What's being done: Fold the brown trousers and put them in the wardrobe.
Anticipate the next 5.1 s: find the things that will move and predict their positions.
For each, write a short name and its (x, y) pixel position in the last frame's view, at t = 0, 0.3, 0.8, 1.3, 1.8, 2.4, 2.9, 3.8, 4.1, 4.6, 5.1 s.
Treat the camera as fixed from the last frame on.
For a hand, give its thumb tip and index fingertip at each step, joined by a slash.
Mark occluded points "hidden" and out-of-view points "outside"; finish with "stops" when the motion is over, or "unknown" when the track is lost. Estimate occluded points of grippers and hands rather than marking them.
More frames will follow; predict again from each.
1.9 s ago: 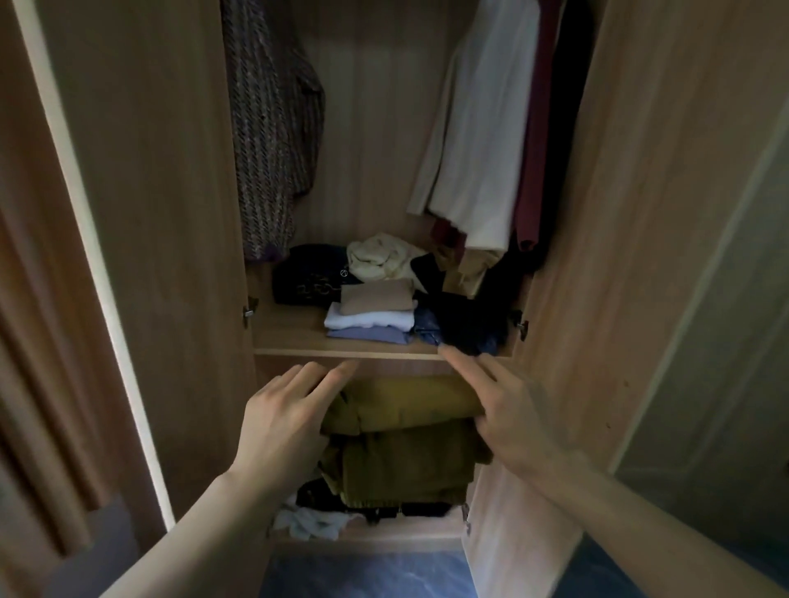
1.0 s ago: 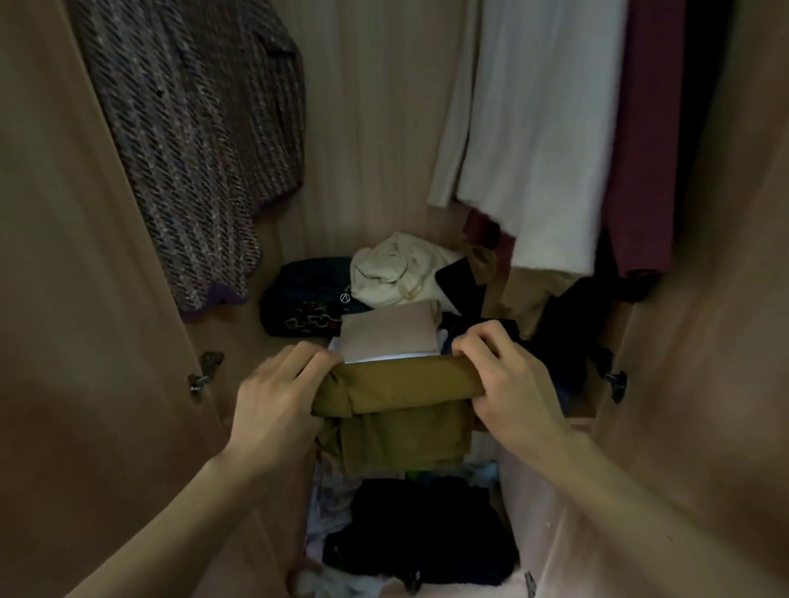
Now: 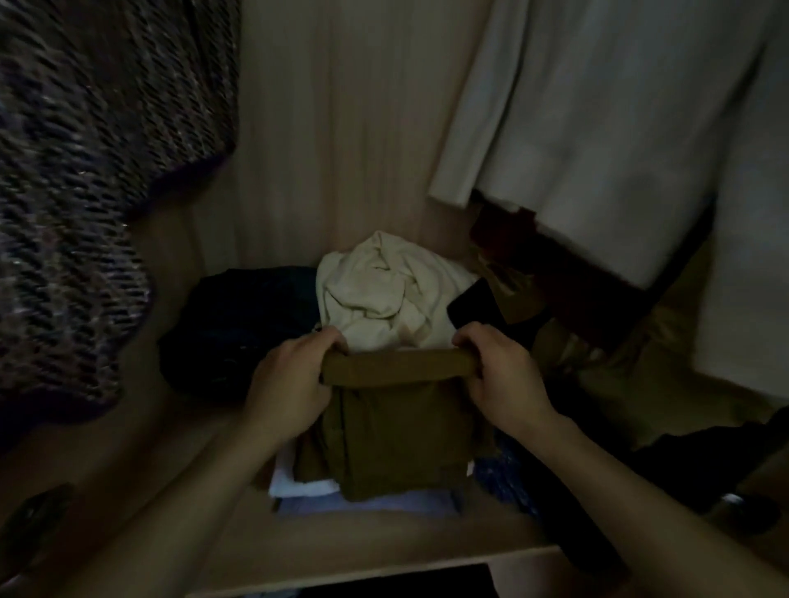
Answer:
olive-brown trousers: (397, 422) (391, 407) (391, 430) (394, 439) (395, 441) (392, 417) (396, 428) (396, 428) (396, 428) (396, 428) hidden
left hand: (327, 378)/(347, 359) (337, 361)/(327, 313) (386, 392)/(373, 361) (381, 384)/(371, 359) (391, 416)/(384, 382) (397, 423)/(387, 382) (391, 442)/(380, 394) (413, 531)/(391, 445) outside/(400, 566) outside unknown
right hand: (466, 374)/(454, 346) (440, 347)/(450, 300) (395, 389)/(405, 348) (395, 382)/(401, 355) (396, 418)/(404, 374) (397, 404)/(403, 369) (408, 423)/(416, 378) (469, 514)/(476, 435) outside/(513, 508) outside unknown

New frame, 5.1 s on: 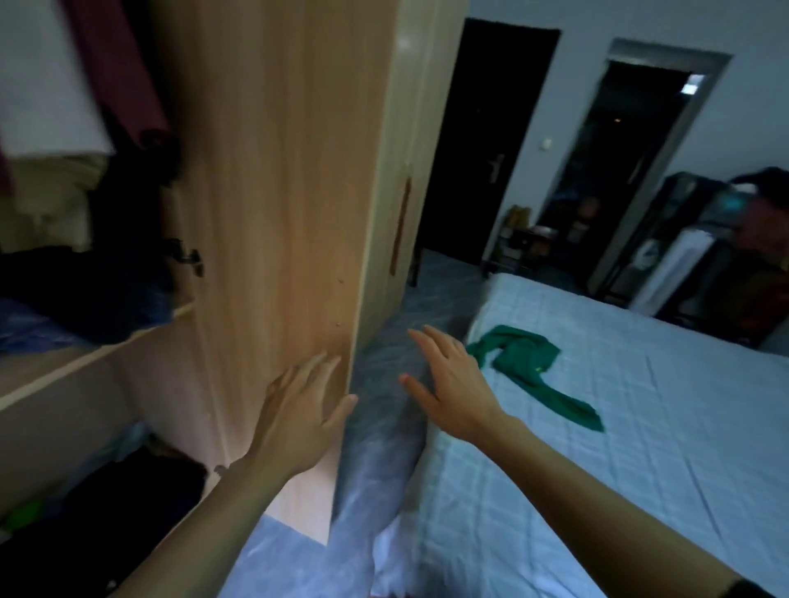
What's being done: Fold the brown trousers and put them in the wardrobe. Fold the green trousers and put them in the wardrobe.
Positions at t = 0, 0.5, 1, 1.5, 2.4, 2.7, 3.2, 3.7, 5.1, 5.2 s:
green trousers: (523, 360) (523, 360) (523, 360) (523, 360) (523, 360) (523, 360) (523, 357) (566, 344) (758, 412) (766, 418)
left hand: (352, 393)/(336, 361) (622, 430)/(584, 390) (670, 422)/(653, 389) (601, 348)/(584, 334) (551, 365)/(543, 357) (539, 373)/(534, 363) (526, 371)/(529, 368) (564, 336)/(570, 333) outside outside
right hand: (403, 371)/(414, 326) (693, 434)/(701, 393) (739, 435)/(750, 404) (658, 368)/(668, 348) (575, 363)/(580, 355) (549, 378)/(552, 369) (543, 384)/(542, 383) (577, 359)/(581, 350) outside outside

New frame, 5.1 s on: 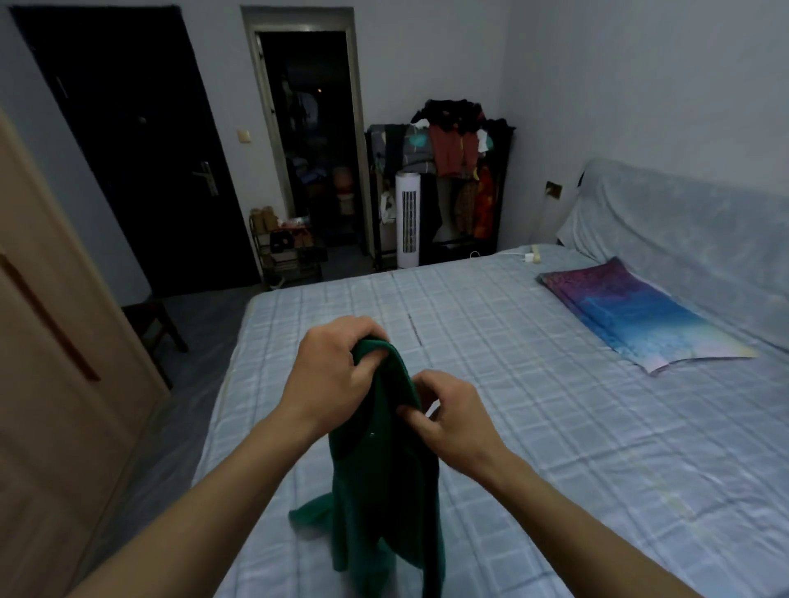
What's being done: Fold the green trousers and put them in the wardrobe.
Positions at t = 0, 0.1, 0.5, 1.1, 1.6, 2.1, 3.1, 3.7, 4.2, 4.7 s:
green trousers: (380, 475) (392, 476) (399, 488) (357, 540) (340, 556) (359, 496) (350, 572) (333, 573) (336, 570) outside
left hand: (379, 348)/(386, 348) (387, 339)/(394, 340) (351, 339)/(363, 337) (162, 405)/(166, 405) (153, 444)/(155, 443) (264, 327)/(258, 328) (306, 407)/(340, 412) (248, 485)/(210, 362) (247, 474)/(229, 452) (290, 484)/(265, 459)
right hand: (404, 409)/(405, 397) (410, 441)/(410, 409) (456, 497)/(446, 485) (455, 372)/(450, 369) (452, 364)/(459, 355) (425, 326)/(443, 326) (338, 433)/(335, 421) (325, 407)/(298, 399) (382, 394)/(366, 378) (437, 387)/(428, 373)

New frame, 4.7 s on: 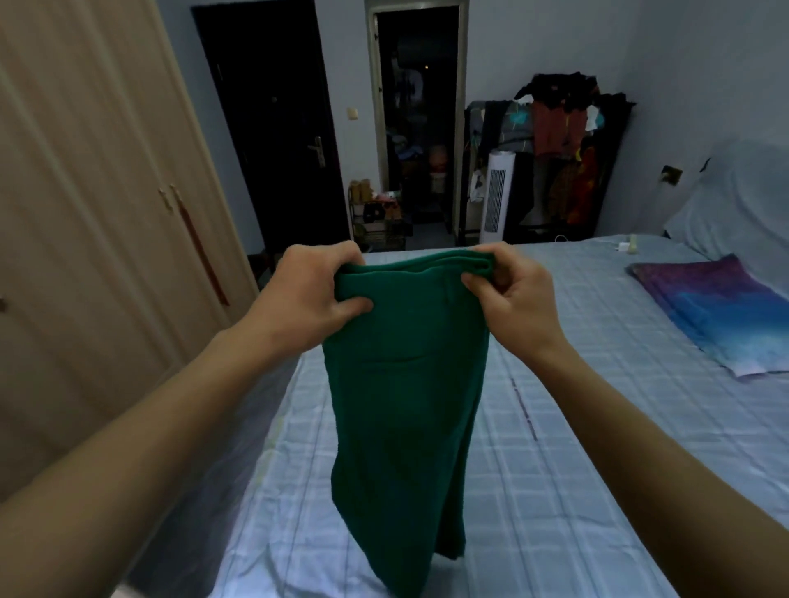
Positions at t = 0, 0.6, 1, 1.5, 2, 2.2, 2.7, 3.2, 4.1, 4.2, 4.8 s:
green trousers: (402, 432) outside outside (404, 468) (406, 396) (403, 389) (412, 439) stops
left hand: (371, 306)/(361, 284) (289, 591)/(274, 549) (291, 510)/(276, 475) (377, 354)/(380, 342) (385, 311)/(385, 305) (391, 313)/(390, 303) (409, 368)/(403, 354) (409, 370)/(403, 355) (396, 471)/(391, 452) (396, 472)/(391, 452) (403, 569)/(402, 531)
right hand: (466, 273)/(461, 263) (486, 503)/(472, 485) (455, 446)/(445, 423) (450, 343)/(447, 336) (432, 306)/(430, 301) (432, 312)/(434, 307) (413, 370)/(420, 357) (413, 372)/(421, 359) (420, 471)/(424, 448) (420, 471)/(423, 448) (432, 567)/(433, 536)

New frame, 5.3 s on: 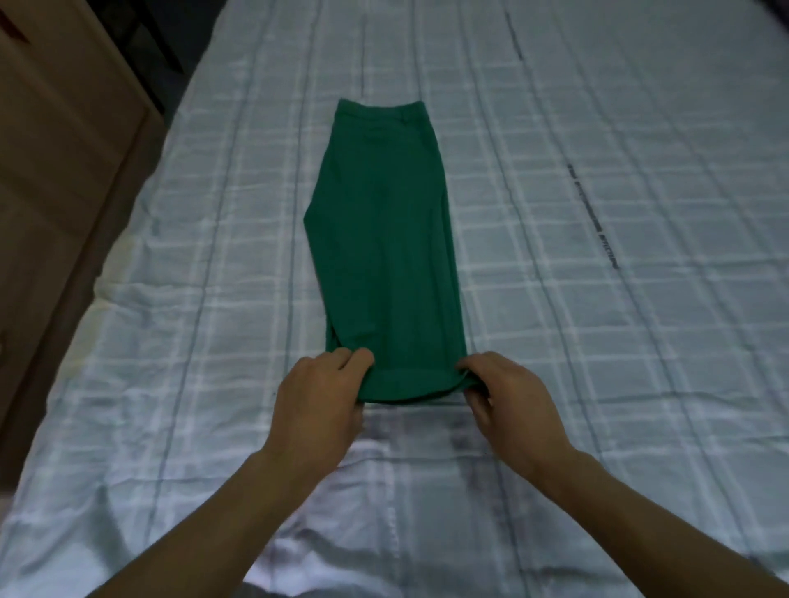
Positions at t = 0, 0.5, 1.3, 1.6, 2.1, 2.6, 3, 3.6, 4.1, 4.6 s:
green trousers: (385, 247) (388, 249) (377, 163) (377, 163) (377, 163) (377, 168) (378, 199) (373, 189) (369, 187) (373, 200)
left hand: (335, 420)/(359, 380) (338, 210)/(350, 189) (378, 131)/(373, 117) (378, 137)/(372, 120) (358, 244)/(358, 216) (325, 236)/(343, 215) (310, 295)/(336, 275) (331, 194)/(327, 177) (326, 149)/(325, 136) (362, 202)/(352, 178)
right hand: (474, 393)/(456, 374) (443, 195)/(449, 192) (382, 122)/(389, 109) (383, 131)/(388, 116) (390, 233)/(396, 202) (430, 239)/(415, 211) (453, 271)/(430, 259) (429, 176)/(426, 164) (409, 162)/(411, 134) (385, 205)/(392, 175)

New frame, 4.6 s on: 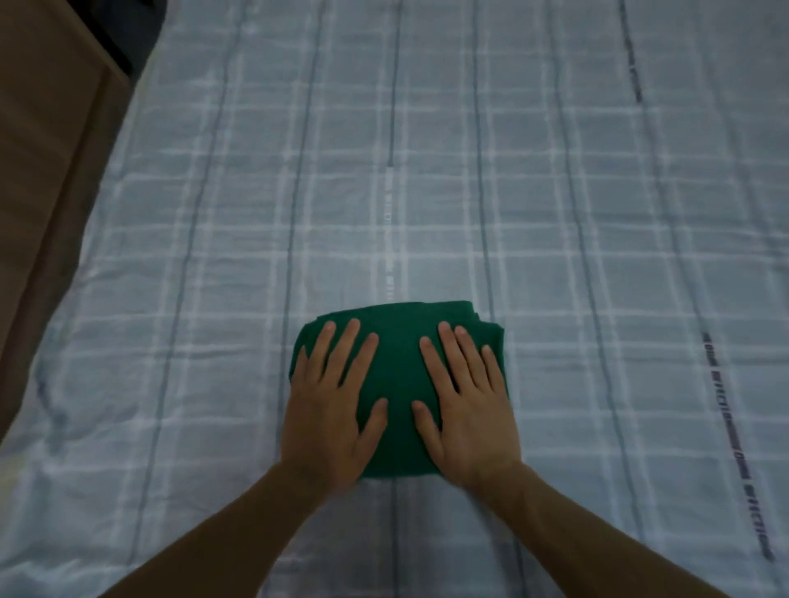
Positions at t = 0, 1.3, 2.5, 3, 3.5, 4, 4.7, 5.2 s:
left hand: (382, 393)/(368, 337) (378, 504)/(378, 414) unknown
right hand: (417, 398)/(431, 339) (422, 488)/(431, 401) unknown

